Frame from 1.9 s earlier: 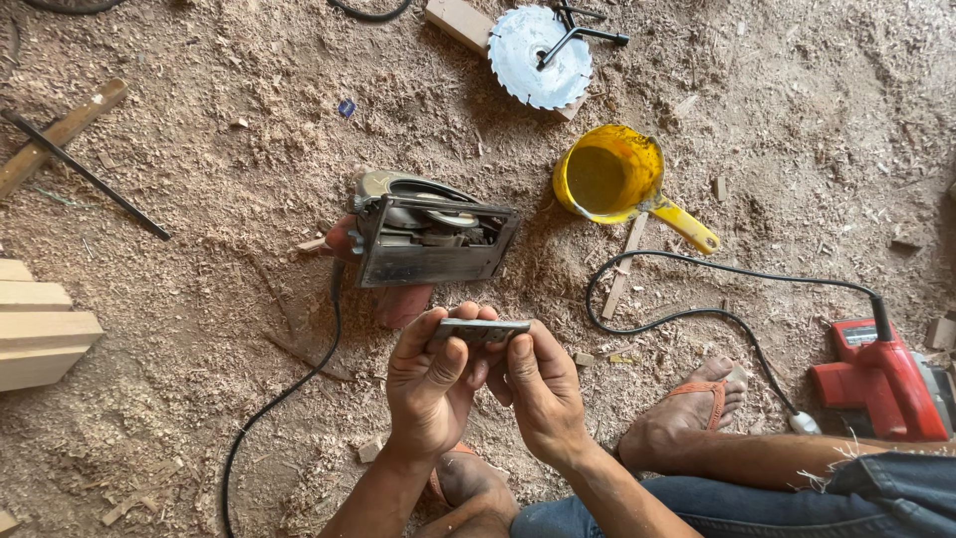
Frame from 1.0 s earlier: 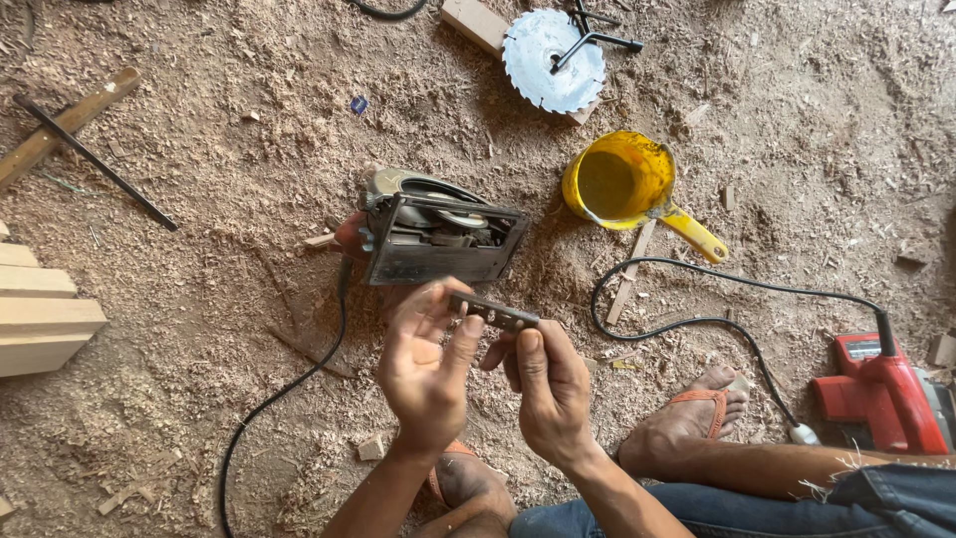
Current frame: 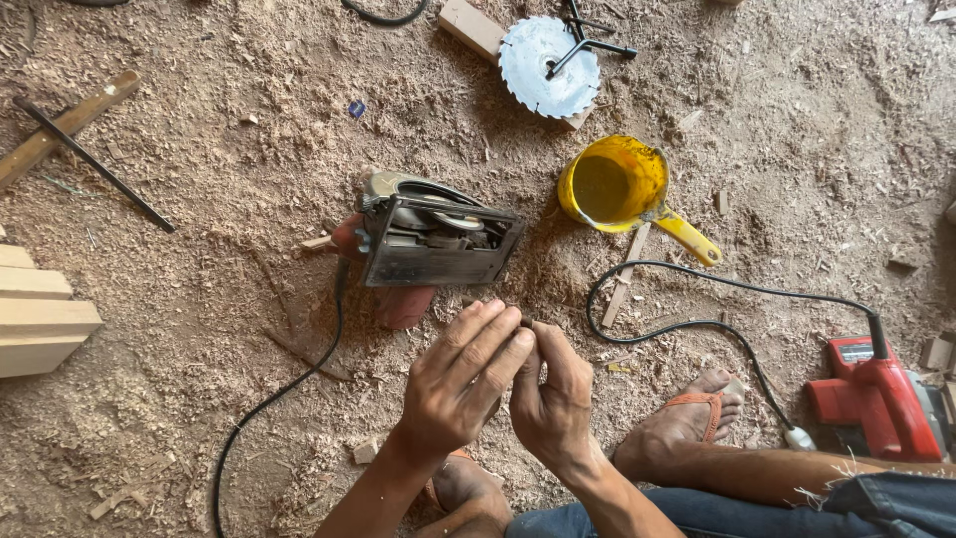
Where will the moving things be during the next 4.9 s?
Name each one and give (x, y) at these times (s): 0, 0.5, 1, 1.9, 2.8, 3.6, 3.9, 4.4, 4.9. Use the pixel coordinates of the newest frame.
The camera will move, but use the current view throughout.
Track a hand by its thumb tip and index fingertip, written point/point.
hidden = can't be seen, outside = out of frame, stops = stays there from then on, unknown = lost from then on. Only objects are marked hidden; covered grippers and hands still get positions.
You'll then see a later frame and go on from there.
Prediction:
slotted metal planer blade: (524, 321) (525, 318) (506, 314) (481, 333) hidden (541, 241) (585, 273) (641, 313) (554, 331)
red and silver circular saw: (432, 239) (432, 239) (432, 239) (432, 239) (432, 239) (432, 239) (437, 255) (441, 281) (458, 305)
left hand: (516, 351)/(529, 330) (500, 341)/(513, 313) (501, 335)/(490, 297) (474, 346)/(481, 311) (465, 395)/(473, 360) (321, 179)/(315, 175) (378, 216)/(369, 240) (366, 283)/(379, 261) (378, 275)/(385, 268)
right hand: (525, 338)/(512, 333) (524, 334)/(516, 341) (526, 330)/(519, 339) (492, 352)/(491, 344) (487, 401)/(466, 375) (581, 247)/(549, 252) (666, 300)/(659, 278) (641, 335)/(636, 300) (559, 362)/(559, 330)

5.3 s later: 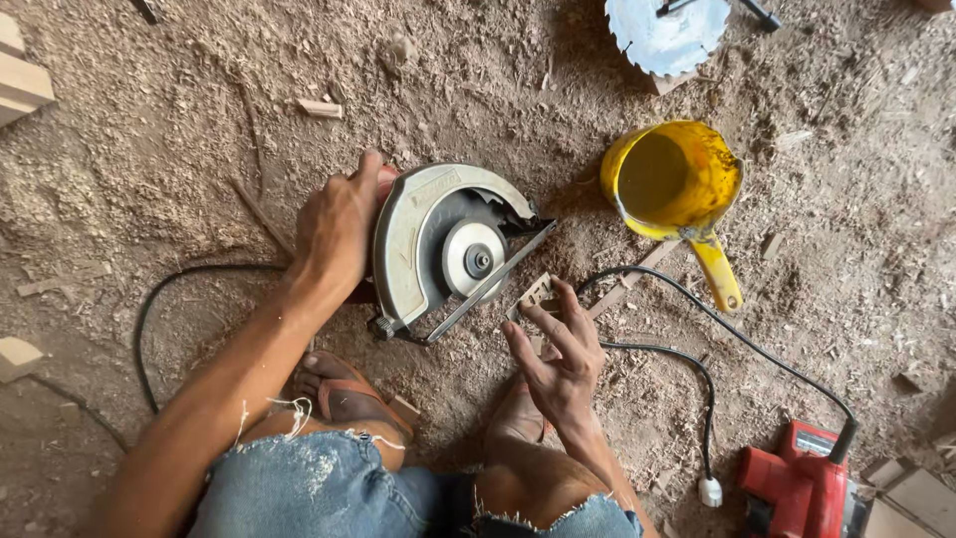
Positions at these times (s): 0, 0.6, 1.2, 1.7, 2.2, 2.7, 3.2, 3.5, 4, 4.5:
slotted metal planer blade: (532, 296) (527, 289) (528, 290) (523, 291) (523, 291) (521, 294) (519, 294) (517, 296) (515, 297) (510, 301)
left hand: (368, 181)/(381, 165) (379, 186)/(391, 173) (382, 186)/(391, 177) (385, 191)/(395, 178) (385, 192)/(393, 179) (385, 188)/(392, 180) stops
right hand: (507, 332)/(524, 305) (505, 326)/(517, 301) (507, 326)/(515, 303) (505, 325)/(512, 303) (501, 325)/(509, 304) (500, 327)/(507, 305) (499, 329)/(505, 305) (496, 332)/(504, 308) (494, 333)/(499, 311) (490, 337)/(496, 315)

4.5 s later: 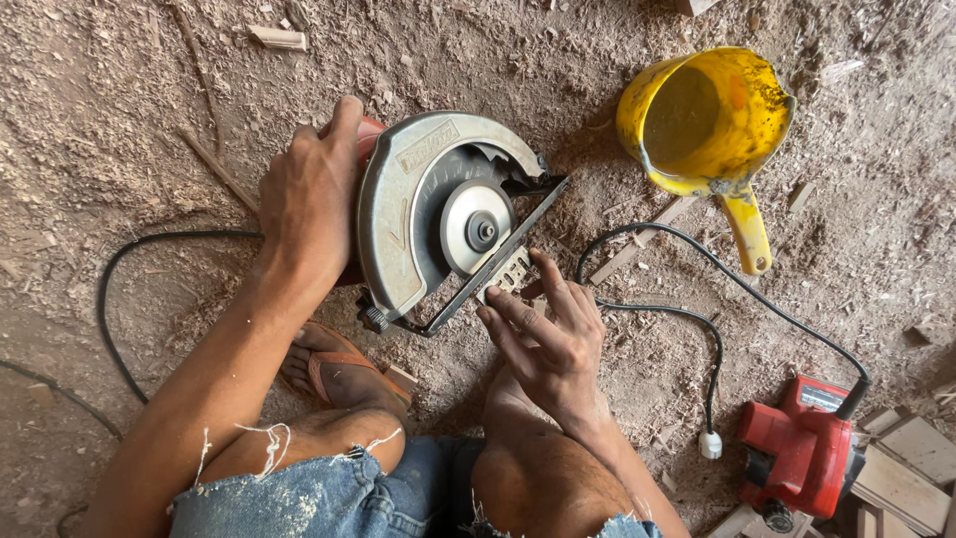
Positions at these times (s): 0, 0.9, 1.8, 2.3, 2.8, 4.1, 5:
slotted metal planer blade: (508, 273) (500, 284) (492, 292) (559, 276) (529, 255) (519, 261) (508, 270)
right hand: (486, 314)/(492, 290) (476, 325)/(483, 301) (466, 337)/(476, 312) (538, 312)/(549, 285) (504, 291)/(518, 266) (494, 300)/(503, 276) (484, 308)/(495, 285)

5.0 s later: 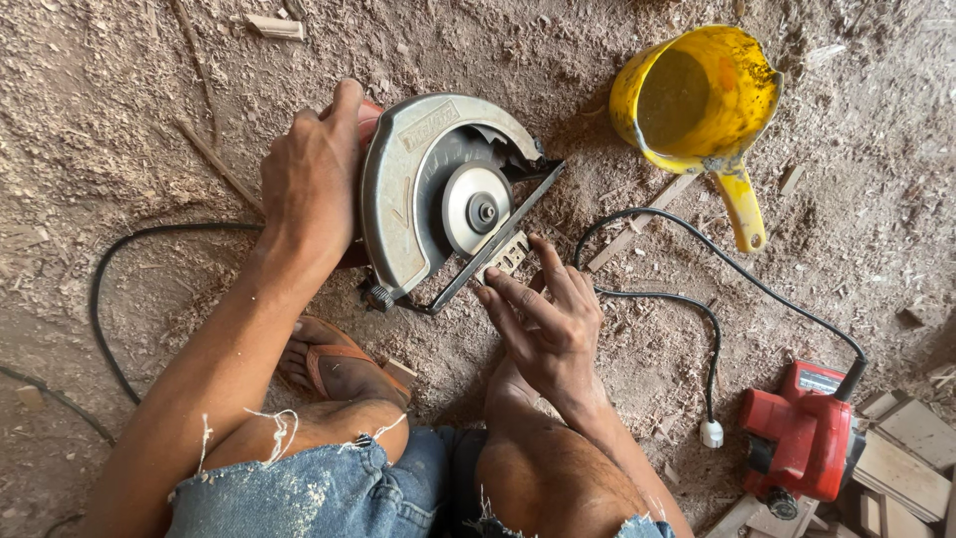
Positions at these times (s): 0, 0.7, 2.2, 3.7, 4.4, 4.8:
slotted metal planer blade: (505, 257) (498, 262) (479, 274) (657, 304) (551, 308) (527, 305)
red and silver circular saw: (439, 200) (439, 196) (442, 185) (495, 149) stops
left hand: (356, 113)/(360, 102) (356, 109)/(359, 98) (354, 95)/(360, 94) (235, 202)/(254, 193) (490, 413)/(507, 344) (476, 400)/(482, 344)
right hand: (482, 297)/(492, 273) (472, 302)/(479, 278) (454, 316)/(463, 289) (721, 296)/(681, 301) (622, 302)/(559, 283) (581, 297)/(528, 278)

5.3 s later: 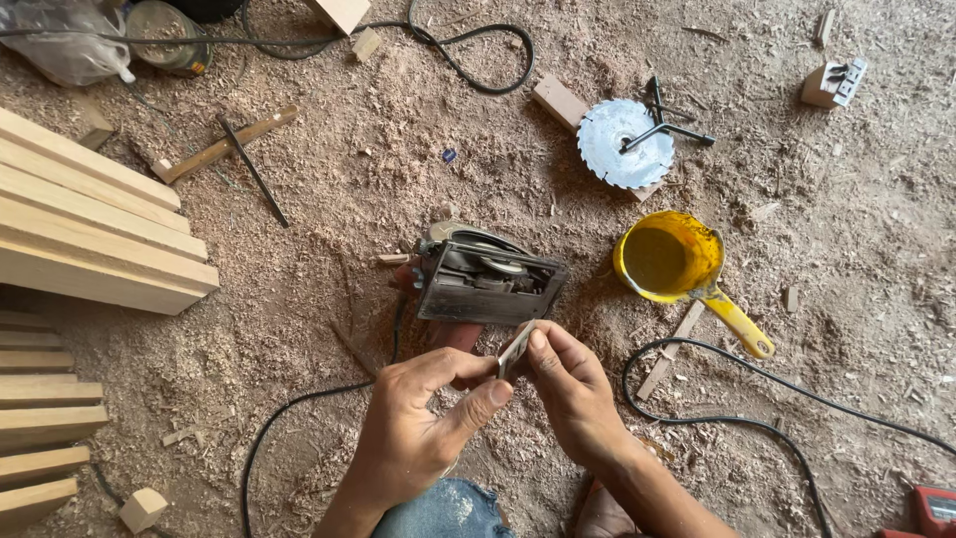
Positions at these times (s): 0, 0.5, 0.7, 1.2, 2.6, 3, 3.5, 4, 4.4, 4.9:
slotted metal planer blade: (515, 351) (592, 330) (628, 321) (636, 309) (629, 283) (591, 285) (590, 288) (591, 288) (600, 288) (683, 240)
left hand: (506, 392)/(501, 379) (596, 388)/(593, 378) (633, 372)/(635, 366) (650, 354)/(647, 352) (602, 302)/(603, 306) (559, 271)/(570, 269) (563, 272)/(577, 270) (565, 270)/(578, 268) (571, 267)/(584, 265) (647, 215)/(660, 209)
right hand: (539, 339)/(515, 351) (614, 298)/(593, 308) (642, 286)/(625, 294) (650, 284)/(635, 292) (676, 289)/(660, 291) (613, 336)/(606, 315) (600, 342)/(601, 323) (597, 340)/(597, 325) (609, 342)/(613, 320) (681, 315)/(688, 287)

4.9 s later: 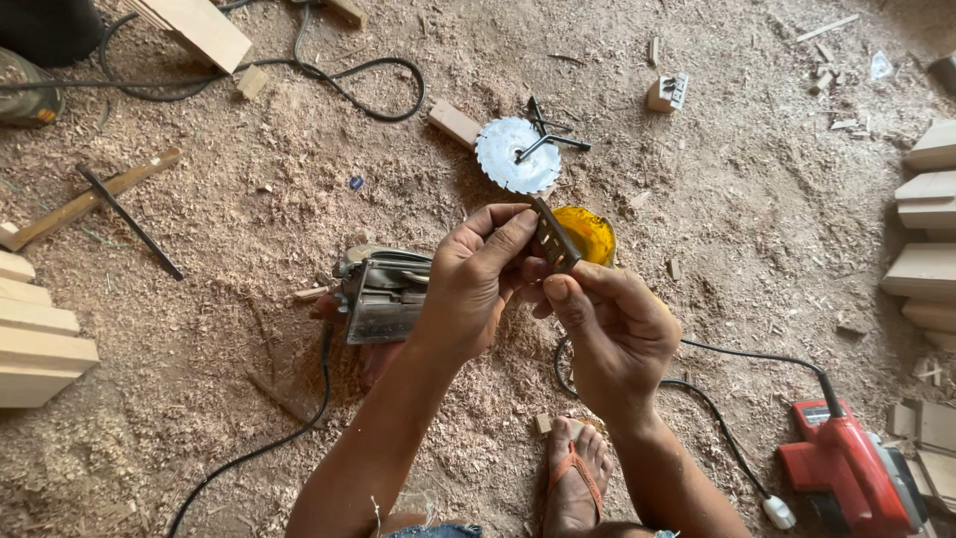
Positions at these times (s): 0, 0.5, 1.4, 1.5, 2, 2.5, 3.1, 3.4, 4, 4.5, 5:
slotted metal planer blade: (554, 235) (557, 236) (563, 232) (560, 233) (552, 246) (552, 244) (543, 246) (545, 248) (556, 235) (528, 249) (529, 253)
left hand: (520, 219)/(531, 212) (525, 217)/(536, 213) (529, 215)/(537, 210) (529, 217)/(540, 214) (536, 230)/(554, 219) (535, 231)/(552, 218) (540, 245)/(545, 216) (537, 242)/(546, 218) (521, 234)/(532, 221) (497, 230)/(507, 218) (500, 232)/(509, 224)
right hand: (566, 299)/(566, 274) (568, 299)/(566, 274) (571, 296)/(571, 271) (570, 294)/(570, 272) (559, 294)/(567, 276) (563, 287)/(571, 269) (569, 282)/(572, 266) (571, 282)/(574, 265) (586, 276)/(586, 260) (547, 301)/(541, 279) (539, 303)/(539, 288)

